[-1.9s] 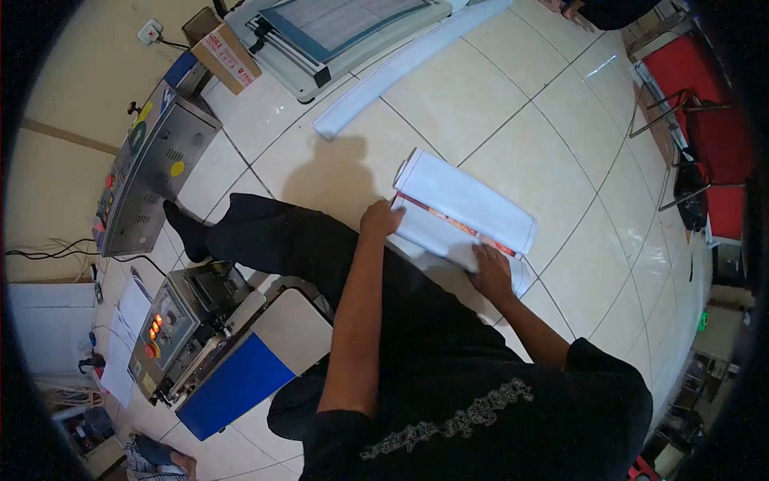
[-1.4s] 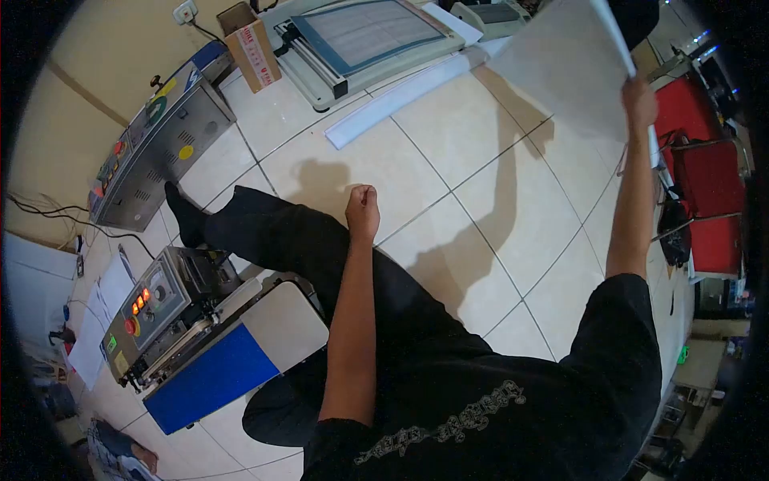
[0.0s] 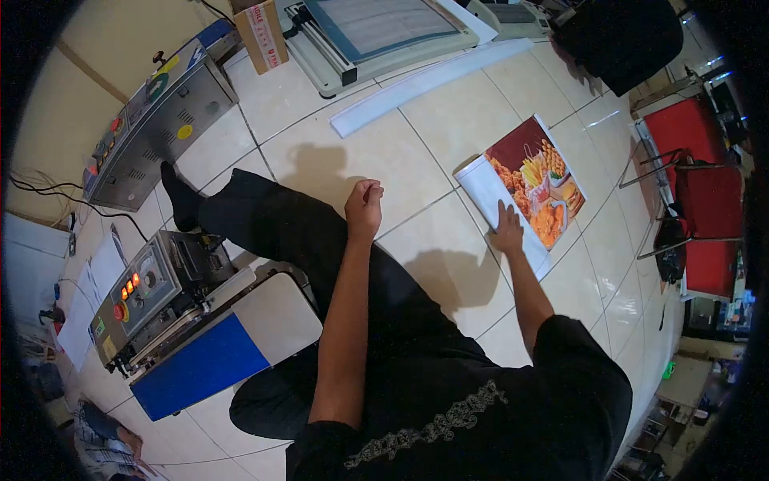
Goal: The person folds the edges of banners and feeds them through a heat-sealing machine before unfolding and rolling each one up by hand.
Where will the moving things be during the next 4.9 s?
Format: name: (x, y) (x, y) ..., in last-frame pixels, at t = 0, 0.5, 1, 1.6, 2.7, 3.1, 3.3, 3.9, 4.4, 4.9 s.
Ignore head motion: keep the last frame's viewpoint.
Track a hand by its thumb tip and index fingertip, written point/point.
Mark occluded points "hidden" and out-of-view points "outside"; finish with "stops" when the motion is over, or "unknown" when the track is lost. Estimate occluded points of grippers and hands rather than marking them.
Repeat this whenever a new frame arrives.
white-backed banner with food photos: (520, 196) (490, 226) (483, 220) (478, 204) (321, 300) (314, 300) (307, 306) (295, 315) (307, 309) (316, 300)
left hand: (376, 185)/(377, 184) (378, 186)/(379, 185) (378, 187)/(379, 185) (373, 252)/(376, 246) (223, 313)/(230, 311) (219, 306)/(215, 301) (217, 309)/(213, 302) (212, 319)/(207, 312) (218, 307)/(220, 304) (216, 308)/(217, 306)
right hand: (489, 234)/(500, 202) (479, 250)/(491, 223) (485, 254)/(489, 227) (476, 213)/(472, 192) (377, 191)/(373, 189) (364, 188)/(363, 174) (261, 274)/(246, 259) (221, 315)/(214, 305) (267, 277)/(269, 271) (348, 200)/(346, 193)

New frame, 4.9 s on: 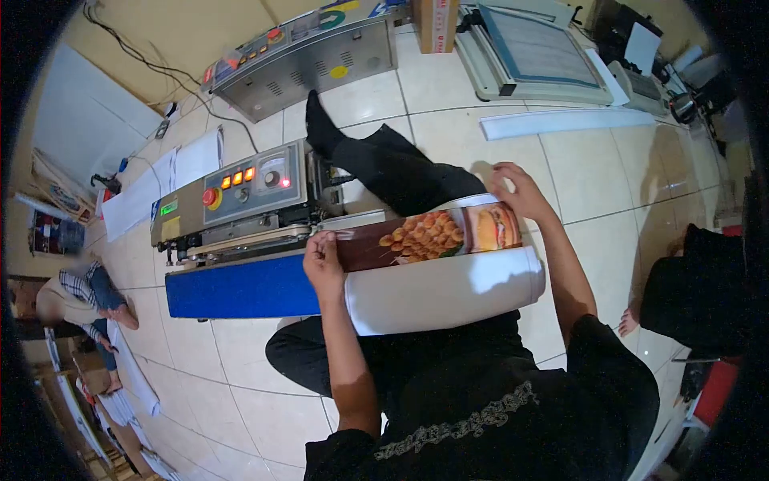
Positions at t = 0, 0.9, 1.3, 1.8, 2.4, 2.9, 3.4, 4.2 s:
white-backed banner with food photos: (435, 266) (441, 267) (438, 263) (436, 260) (410, 256) (394, 261) (378, 264) (354, 275)
left hand: (330, 235)/(331, 233) (329, 234)/(330, 234) (328, 230)/(327, 230) (333, 231)/(328, 228) (305, 241)/(298, 255) (286, 249)/(280, 254) (446, 307)/(444, 254) (418, 321)/(417, 276)
right hand: (495, 191)/(494, 185) (519, 202)/(517, 207) (513, 196)/(512, 206) (519, 190)/(517, 202) (494, 182)/(492, 195) (475, 190)/(479, 202) (460, 192)/(463, 198) (435, 208)/(432, 203)

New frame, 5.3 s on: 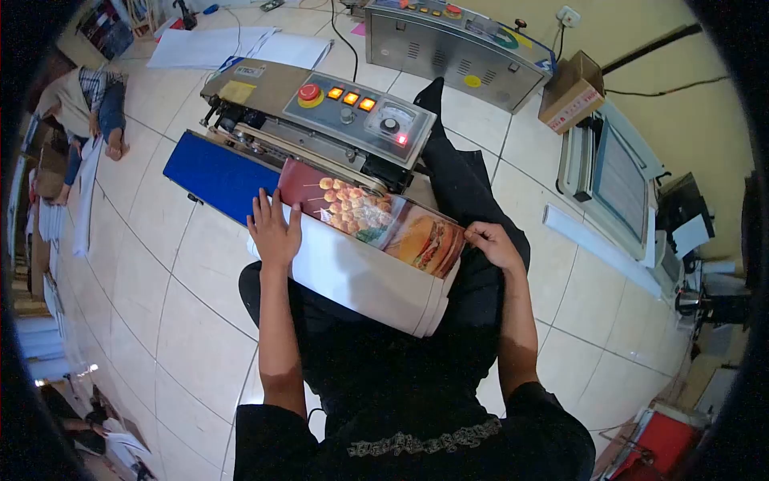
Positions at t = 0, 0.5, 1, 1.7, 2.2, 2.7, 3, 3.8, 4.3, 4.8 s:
white-backed banner with food photos: (364, 248) (349, 239) (330, 235) (307, 225) (289, 212) (279, 212) (270, 206) (244, 197) (226, 194) (223, 187)
left hand: (296, 208)/(274, 192) (283, 201)/(262, 184) (269, 194)/(249, 177) (217, 188)/(217, 189) (209, 185)/(210, 187) (210, 211)/(219, 213) (202, 203)/(203, 207) (189, 204)/(197, 207) (248, 235)/(244, 230) (249, 236)/(234, 228)
right hand: (466, 234)/(466, 241) (452, 227)/(457, 237) (439, 218)/(442, 227) (373, 301)/(389, 268) (317, 290)/(335, 254) (331, 310)/(329, 262) (322, 297)/(323, 253) (292, 280)/(288, 237) (286, 273)/(277, 232) (348, 301)/(334, 269)

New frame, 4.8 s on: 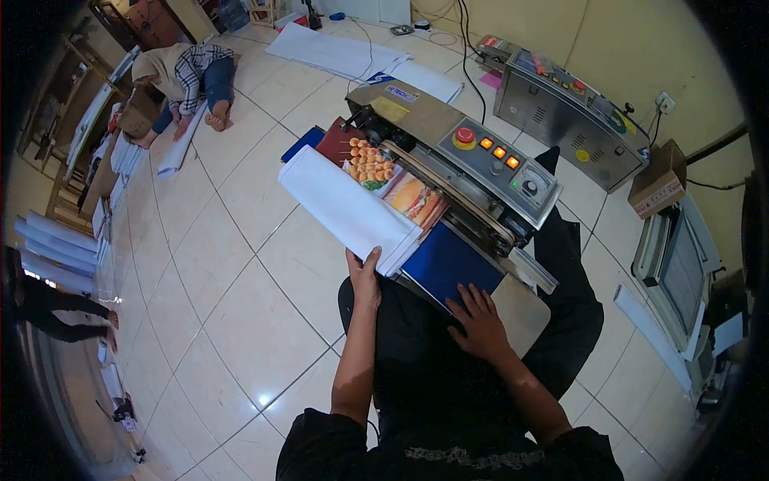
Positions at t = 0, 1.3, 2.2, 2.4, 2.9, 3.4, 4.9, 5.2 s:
white-backed banner with food photos: (362, 196) (342, 175) (329, 168) (327, 166) (318, 163) (313, 157) (297, 262) (310, 291)
left hand: (378, 249)/(359, 236) (362, 237)/(337, 213) (361, 206)/(374, 185) (356, 206)/(370, 182) (348, 199)/(361, 175) (341, 190)/(355, 169) (318, 319)/(320, 301) (339, 371)/(348, 356)

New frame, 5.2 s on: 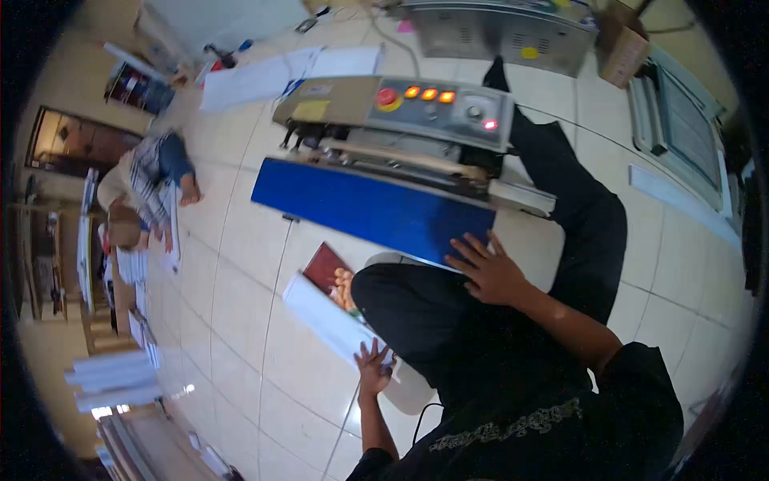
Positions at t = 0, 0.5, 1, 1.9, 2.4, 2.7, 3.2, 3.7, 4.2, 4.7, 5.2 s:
white-backed banner with food photos: (330, 304) (340, 309) (208, 400) stops
long white banner with black and green print: (691, 202) (691, 202) (695, 214) (691, 258) (660, 270) (607, 264) (604, 273) (595, 282) (595, 273) (629, 273) (637, 279)
left hand: (386, 367)/(388, 350) (375, 331)/(347, 323) (377, 299)/(354, 277) (493, 289)/(494, 278) (592, 292)/(589, 265) (518, 285)/(509, 253) (507, 294)/(498, 254) (516, 236)/(510, 253) (517, 208)/(516, 213) (531, 212)/(533, 207) (546, 224)/(544, 214)
right hand: (468, 286)/(449, 259) (644, 199)/(643, 181) (649, 201)/(653, 184) (639, 262)/(643, 245) (597, 311)/(602, 298) (628, 287)/(642, 256) (675, 259)/(688, 259) (669, 304)/(665, 311) (669, 291)/(686, 301) (547, 240)/(549, 215) (558, 232)/(554, 221)

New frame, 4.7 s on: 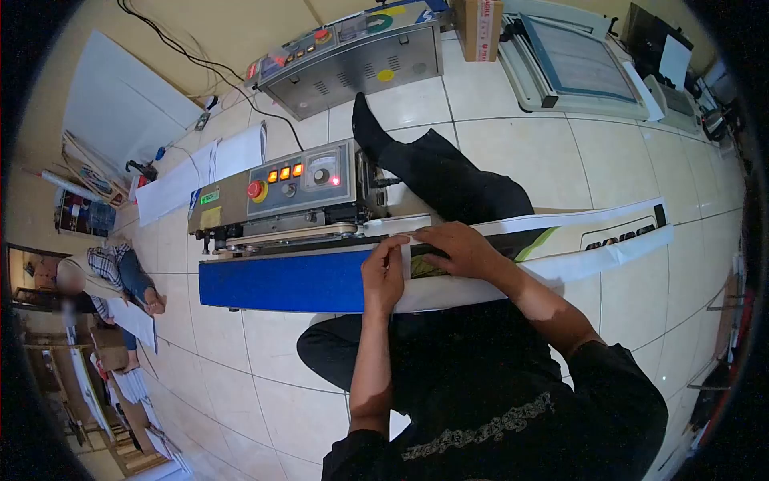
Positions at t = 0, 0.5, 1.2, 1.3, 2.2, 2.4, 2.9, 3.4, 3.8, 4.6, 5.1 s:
long white banner with black and green print: (523, 256) (531, 259) (537, 255) (539, 252) (499, 241) (484, 242) (478, 242) (473, 242) (464, 243) (444, 245) (439, 245)
left hand: (396, 243)/(399, 237) (409, 250)/(405, 242) (398, 242)/(403, 247) (397, 234)/(402, 239) (364, 238)/(349, 247) (347, 239)/(333, 249) (330, 242)/(319, 254) (314, 245)/(308, 257) (435, 253)/(429, 244) (513, 264)/(508, 236) (497, 264)/(492, 238)
right hand: (427, 259)/(418, 237) (429, 250)/(425, 239) (522, 231)/(521, 230) (525, 226)/(525, 226) (492, 211)/(498, 213) (473, 211)/(477, 210) (542, 200)/(541, 200) (550, 206)/(548, 208) (534, 211)/(529, 207) (515, 208)/(519, 211) (524, 210)/(522, 208)

